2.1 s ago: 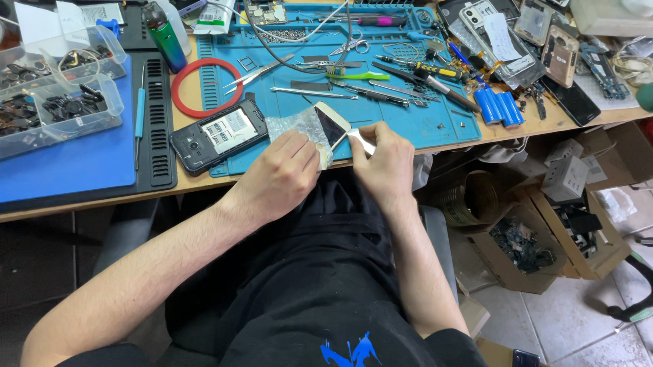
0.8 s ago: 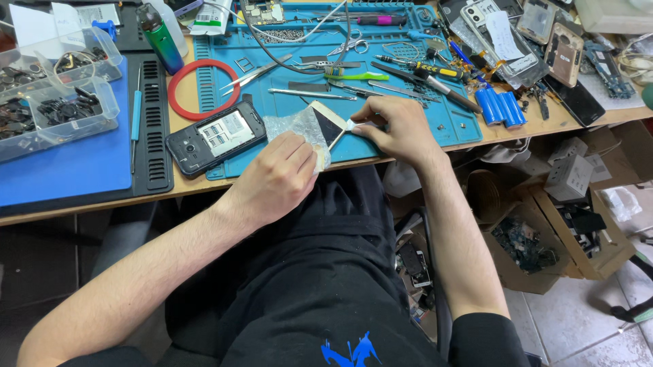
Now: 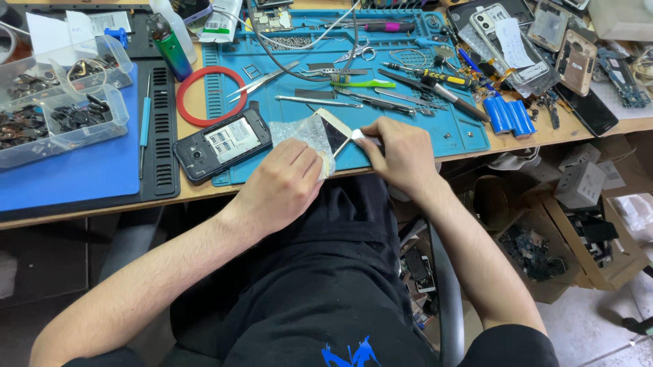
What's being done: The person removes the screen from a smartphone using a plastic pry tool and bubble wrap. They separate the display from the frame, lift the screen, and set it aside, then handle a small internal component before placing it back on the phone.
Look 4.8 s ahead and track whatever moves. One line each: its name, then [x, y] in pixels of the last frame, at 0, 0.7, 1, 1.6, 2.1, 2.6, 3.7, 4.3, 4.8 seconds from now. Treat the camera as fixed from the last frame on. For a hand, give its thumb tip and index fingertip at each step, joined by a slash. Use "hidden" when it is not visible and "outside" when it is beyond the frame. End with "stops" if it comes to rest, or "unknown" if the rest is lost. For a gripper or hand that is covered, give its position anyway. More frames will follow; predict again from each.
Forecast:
gold smartphone with cracked screen: [316, 142] [342, 156] [345, 156] [344, 155] [339, 157] [340, 155] [341, 166] [331, 194] [331, 194]
piece of bubble wrap: [303, 140] [319, 144] [320, 142] [319, 143] [318, 144] [319, 144] [319, 153] [312, 160] [309, 154]
thin flat pry tool: [367, 139] [389, 181] [388, 181] [376, 177] [382, 173] [376, 172] [383, 178] [395, 181] [394, 156]
left hand: [322, 174]/[315, 165] [328, 180]/[331, 162] [331, 180]/[332, 161] [330, 177]/[331, 161] [331, 181]/[331, 162] [330, 181]/[331, 161] [324, 191]/[337, 128] [270, 85]/[238, 129] [306, 137]/[289, 115]
right hand: [360, 141]/[366, 132] [394, 181]/[392, 179] [388, 176]/[384, 195] [377, 174]/[365, 190] [382, 166]/[377, 186] [378, 166]/[366, 184] [384, 174]/[375, 184] [388, 187]/[390, 164] [389, 161]/[396, 150]

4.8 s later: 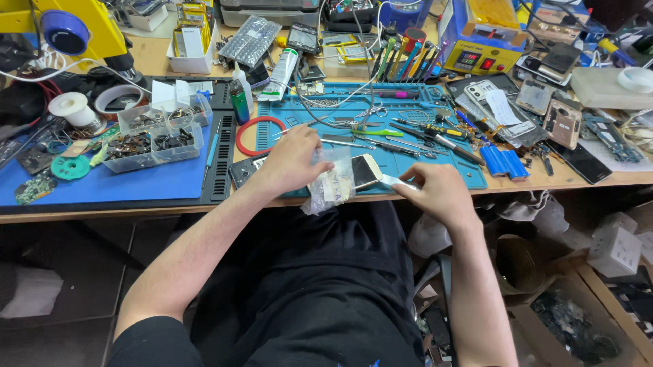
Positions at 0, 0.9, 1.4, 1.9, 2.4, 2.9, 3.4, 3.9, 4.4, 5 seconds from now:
gold smartphone with cracked screen: [345, 175] [345, 175] [345, 175] [345, 175] [345, 175] [343, 173] [340, 177] stops
piece of bubble wrap: [331, 179] [330, 139] [356, 161] [360, 173] [343, 158] [340, 174] [336, 178] stops
thin flat pry tool: [400, 185] hidden hidden hidden [385, 188] [387, 195] [370, 226] [367, 214] [370, 210] [364, 210]
left hand: [329, 167]/[317, 149] [319, 133]/[312, 134] [350, 172]/[326, 176] [341, 172]/[341, 143] [325, 153]/[345, 144] [348, 198]/[345, 172] [342, 208]/[346, 178] [333, 198]/[344, 177] stops
right hand: [396, 187]/[402, 180] [369, 186]/[355, 180] [356, 197]/[363, 148] [362, 178]/[367, 155] [381, 174]/[390, 145] [391, 203]/[392, 197] [377, 214]/[363, 234] [369, 209]/[364, 228] [371, 204]/[370, 222] [365, 203]/[355, 219]

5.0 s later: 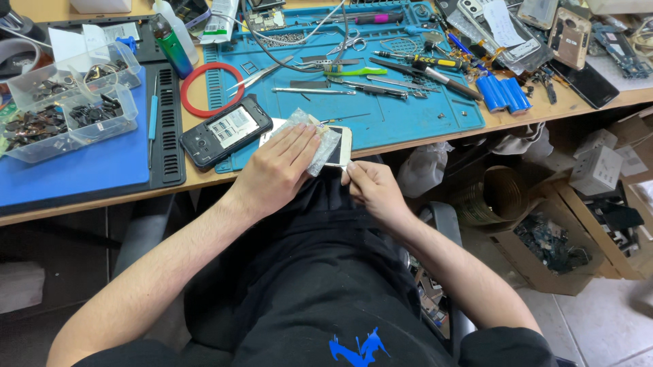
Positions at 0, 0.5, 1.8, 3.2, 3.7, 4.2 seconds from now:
thin flat pry tool: [348, 171] [353, 171] [352, 177] [326, 187] [346, 179] [364, 172]
left hand: [311, 161]/[320, 137] [310, 161]/[320, 137] [307, 160]/[320, 138] [308, 160]/[319, 137] [306, 160]/[309, 131] [320, 178]/[318, 137]
right hand: [349, 163]/[339, 182] [354, 164]/[350, 188] [355, 171]/[347, 194] [328, 172]/[310, 184] [343, 167]/[334, 187] [360, 157]/[357, 178]

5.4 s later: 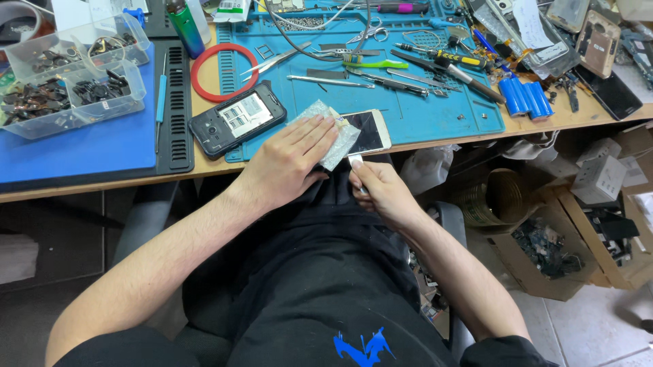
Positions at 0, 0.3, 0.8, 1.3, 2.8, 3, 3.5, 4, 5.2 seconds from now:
thin flat pry tool: [359, 172] [356, 171] [351, 176] [344, 179] [339, 169] [340, 169] [343, 165] [356, 161] [368, 160]
left hand: [324, 178]/[336, 130] [323, 176]/[336, 128] [327, 176]/[335, 127] [319, 161]/[336, 126] [317, 164]/[336, 133] [323, 162]/[334, 132] [325, 163]/[333, 131] [342, 159]/[330, 131] [348, 155]/[329, 133]
right hand: [353, 159]/[357, 185] [349, 158]/[353, 184] [343, 157]/[346, 182] [338, 156]/[340, 179] [336, 163]/[330, 186] [337, 162]/[331, 186] [342, 162]/[335, 184] [359, 155]/[350, 178] [385, 165]/[372, 163]

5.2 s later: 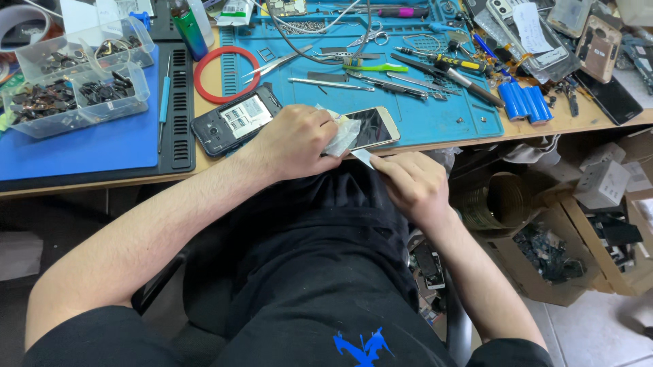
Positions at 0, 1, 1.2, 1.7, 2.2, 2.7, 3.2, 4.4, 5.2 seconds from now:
thin flat pry tool: [367, 160] [404, 158] [408, 148] [388, 144] [386, 144] [392, 160] [382, 167] [378, 142] [388, 153]
left hand: [348, 154]/[330, 133] [345, 161]/[327, 139] [346, 162]/[327, 138] [348, 161]/[328, 141] [346, 155]/[328, 149] [342, 151]/[327, 159] [346, 154]/[328, 155] [346, 132]/[313, 126] [346, 161]/[328, 145]
right hand: [384, 164]/[372, 162] [389, 147]/[383, 154] [385, 144]/[384, 148] [375, 138]/[376, 144] [375, 143]/[376, 143] [378, 155]/[375, 161] [377, 158]/[369, 160] [378, 147]/[373, 149] [402, 154]/[397, 155]

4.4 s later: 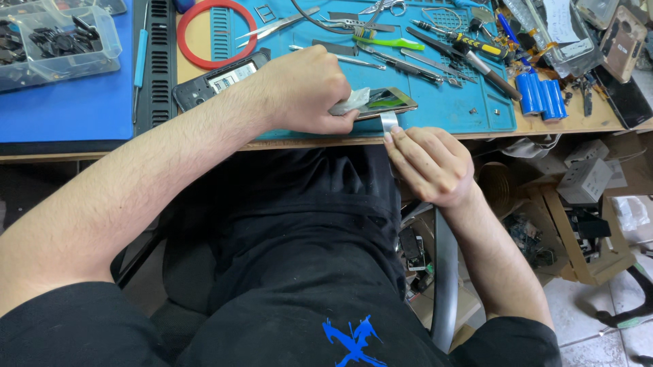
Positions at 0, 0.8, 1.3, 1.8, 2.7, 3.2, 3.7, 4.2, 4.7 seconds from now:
gold smartphone with cracked screen: [367, 105] [360, 116] [360, 115] stops
piece of bubble wrap: [349, 100] [351, 115] [340, 117] [340, 117] [342, 114] [347, 108] [350, 107] [347, 109] [344, 109]
thin flat pry tool: [392, 129] [400, 142] [388, 149] [375, 150] [369, 153] [370, 150] [397, 148] [401, 141] [402, 144]
left hand: [354, 113]/[317, 103] [351, 145]/[332, 126] [339, 150]/[343, 109] [327, 155]/[338, 113] [340, 139]/[332, 112] [347, 135]/[328, 118] [349, 134]/[331, 118] stops
right hand: [392, 135]/[386, 137] [416, 144]/[410, 145] [396, 150]/[395, 160] [375, 145]/[370, 170] [363, 136]/[357, 150] [366, 133]/[362, 146] [399, 141]/[389, 163] [395, 133]/[386, 153] [396, 132]/[387, 148]

